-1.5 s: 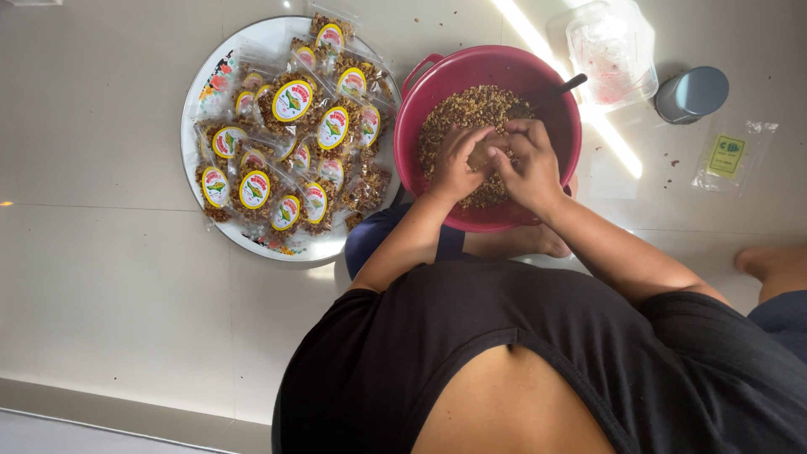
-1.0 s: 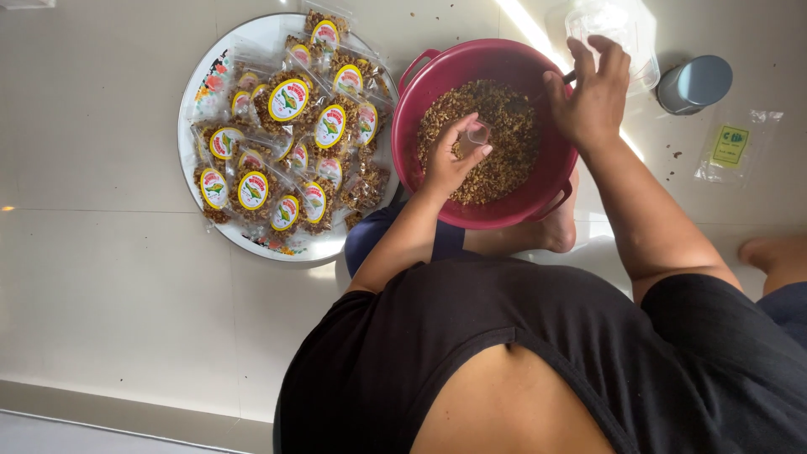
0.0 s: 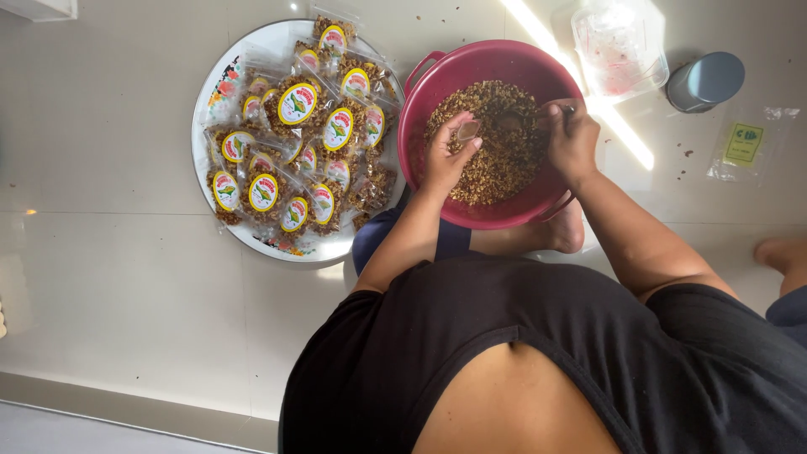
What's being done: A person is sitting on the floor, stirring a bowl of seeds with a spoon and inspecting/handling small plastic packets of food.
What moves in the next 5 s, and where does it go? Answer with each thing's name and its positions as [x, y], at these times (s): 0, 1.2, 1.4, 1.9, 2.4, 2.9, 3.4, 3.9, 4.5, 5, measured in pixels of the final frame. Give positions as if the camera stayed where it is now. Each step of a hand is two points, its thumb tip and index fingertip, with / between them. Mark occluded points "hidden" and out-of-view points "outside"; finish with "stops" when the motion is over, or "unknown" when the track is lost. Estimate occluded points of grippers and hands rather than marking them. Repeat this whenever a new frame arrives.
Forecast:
metal spoon: [536, 117] [567, 91] [560, 95] [554, 98] [551, 101] [553, 92] [520, 136] [511, 155] [566, 97] [560, 100]
right hand: [556, 105]/[549, 108] [619, 62]/[608, 66] [605, 68]/[594, 70] [596, 72]/[589, 77] [588, 78]/[586, 84] [587, 79]/[585, 82] [538, 117]/[530, 122] [522, 133]/[517, 139] [618, 67]/[603, 72] [603, 73]/[595, 79]

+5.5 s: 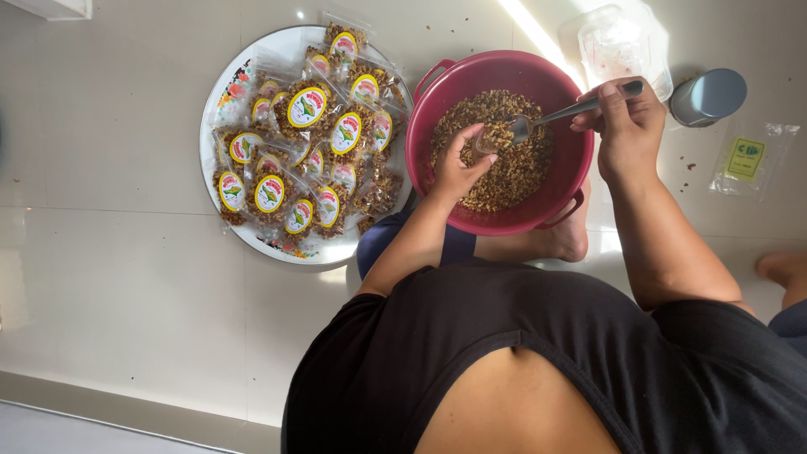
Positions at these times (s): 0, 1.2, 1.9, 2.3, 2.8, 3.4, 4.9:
metal spoon: [569, 111] [533, 136] [570, 99] [564, 123] [569, 111] [503, 117] [503, 117]
small clear zip bag: [479, 148] [482, 152] [478, 153] [485, 154] [481, 158] [492, 173] [503, 169]
left hand: [493, 160]/[480, 125] [499, 161]/[487, 131] [495, 159]/[487, 129] [497, 164]/[491, 134] [495, 166]/[486, 135] [498, 182]/[494, 158] [500, 167]/[496, 159]
right hand: [609, 87]/[603, 92] [552, 128]/[548, 129] [593, 83]/[590, 71] [581, 104]/[586, 102] [591, 94]/[591, 79] [515, 185]/[497, 169] [504, 160]/[506, 160]

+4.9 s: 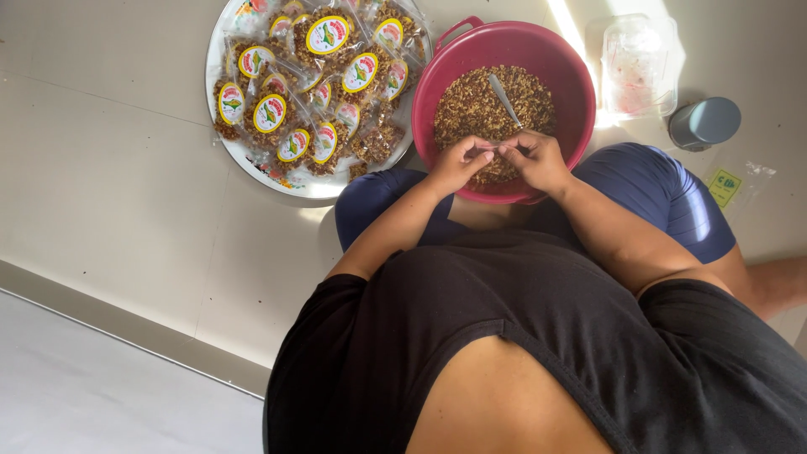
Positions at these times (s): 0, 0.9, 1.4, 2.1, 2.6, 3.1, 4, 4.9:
left hand: [494, 156]/[492, 147] [493, 159]/[494, 157] [492, 161]/[493, 156] [479, 144]/[479, 144] [497, 164]/[488, 166] [496, 164]/[488, 162] [505, 159]/[494, 161] [502, 165]/[494, 166]
right hand: [500, 151]/[502, 150] [499, 161]/[499, 154] [498, 158]/[500, 157] [498, 162]/[503, 155] [491, 172]/[498, 156] [495, 178]/[499, 175] [498, 157]/[506, 169] [501, 158]/[505, 160]

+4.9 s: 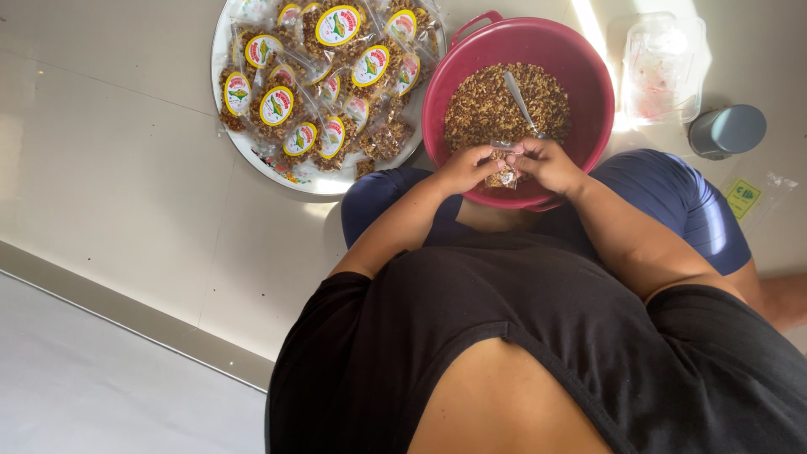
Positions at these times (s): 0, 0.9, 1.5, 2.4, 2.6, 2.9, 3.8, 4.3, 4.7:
small clear zip bag: [503, 165] [504, 158] [508, 155] [503, 164] [504, 163] [506, 157] [349, 141] [381, 145] [381, 145]
left hand: [508, 167]/[500, 167] [502, 154]/[498, 152] [500, 169]/[497, 158] [508, 180]/[505, 165] [504, 174]/[501, 161] [502, 165]/[503, 158] [340, 149]/[335, 142] [360, 146]/[347, 125] [487, 188]/[494, 175]
right hand: [508, 160]/[511, 162] [504, 164]/[510, 168] [511, 152]/[516, 156] [509, 159]/[514, 154] [511, 154]/[514, 152] [504, 164]/[509, 155] [509, 156]/[505, 154] [559, 117]/[558, 112] [675, 80]/[672, 69]

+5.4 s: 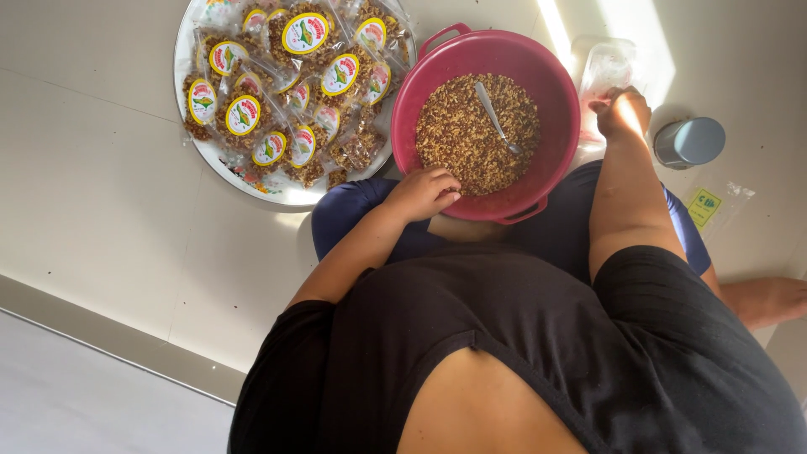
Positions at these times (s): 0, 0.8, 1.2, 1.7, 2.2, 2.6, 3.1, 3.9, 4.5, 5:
small clear zip bag: hidden hidden hidden hidden [533, 111] [474, 148] [473, 154] [472, 156] [467, 164] [464, 176]
clear plastic pack of empty zip bags: [608, 78] [605, 89] [602, 92] [591, 121] stops
left hand: [454, 196]/[456, 190] [454, 197]/[455, 194] [453, 198]/[454, 194] [450, 198]/[451, 193] [470, 157]/[479, 147] [448, 157]/[454, 149] [447, 157]/[454, 151] [449, 158]/[456, 154] [453, 164]/[455, 166] [458, 180]/[458, 177]
right hand: [594, 106]/[603, 103] [595, 109]/[601, 99] [595, 114]/[603, 107] [618, 106]/[615, 105] [549, 118]/[558, 113] [485, 150]/[491, 135] [482, 152]/[488, 137] [481, 155]/[484, 140] [473, 157]/[481, 151] [464, 174]/[461, 171]

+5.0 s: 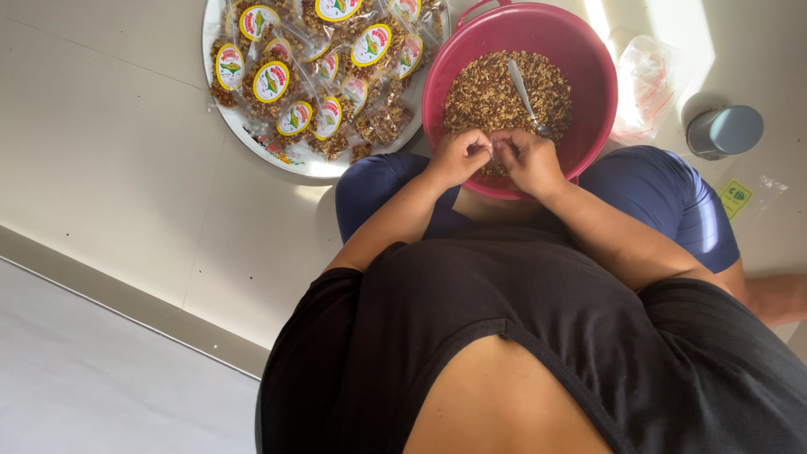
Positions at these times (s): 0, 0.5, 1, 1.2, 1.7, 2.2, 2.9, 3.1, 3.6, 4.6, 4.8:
metal spoon: [523, 96] [523, 96] [523, 96] [523, 96] [523, 96] [523, 96] [525, 74] [521, 73] [515, 80] [547, 109] [548, 111]
small clear zip bag: [497, 149] [493, 151] [500, 149] [499, 143] [504, 139] [501, 145] [496, 137] [493, 138] [492, 142] [488, 137] [487, 135]
left hand: [490, 154]/[490, 150] [482, 148]/[482, 146] [511, 167]/[510, 131] [510, 156]/[506, 129] [505, 140]/[495, 138] [510, 160]/[507, 122] [506, 154]/[503, 121] [504, 155]/[501, 121] [507, 155]/[504, 125] [500, 152]/[494, 115] [498, 151]/[493, 114]
right hand: [497, 146]/[495, 143] [497, 169]/[498, 158] [501, 162]/[503, 159] [508, 154]/[509, 138] [504, 151]/[506, 129] [511, 147]/[515, 128] [536, 86]/[536, 78] [532, 86]/[535, 75] [521, 96]/[526, 86] [549, 97]/[546, 104] [548, 101]/[543, 108]

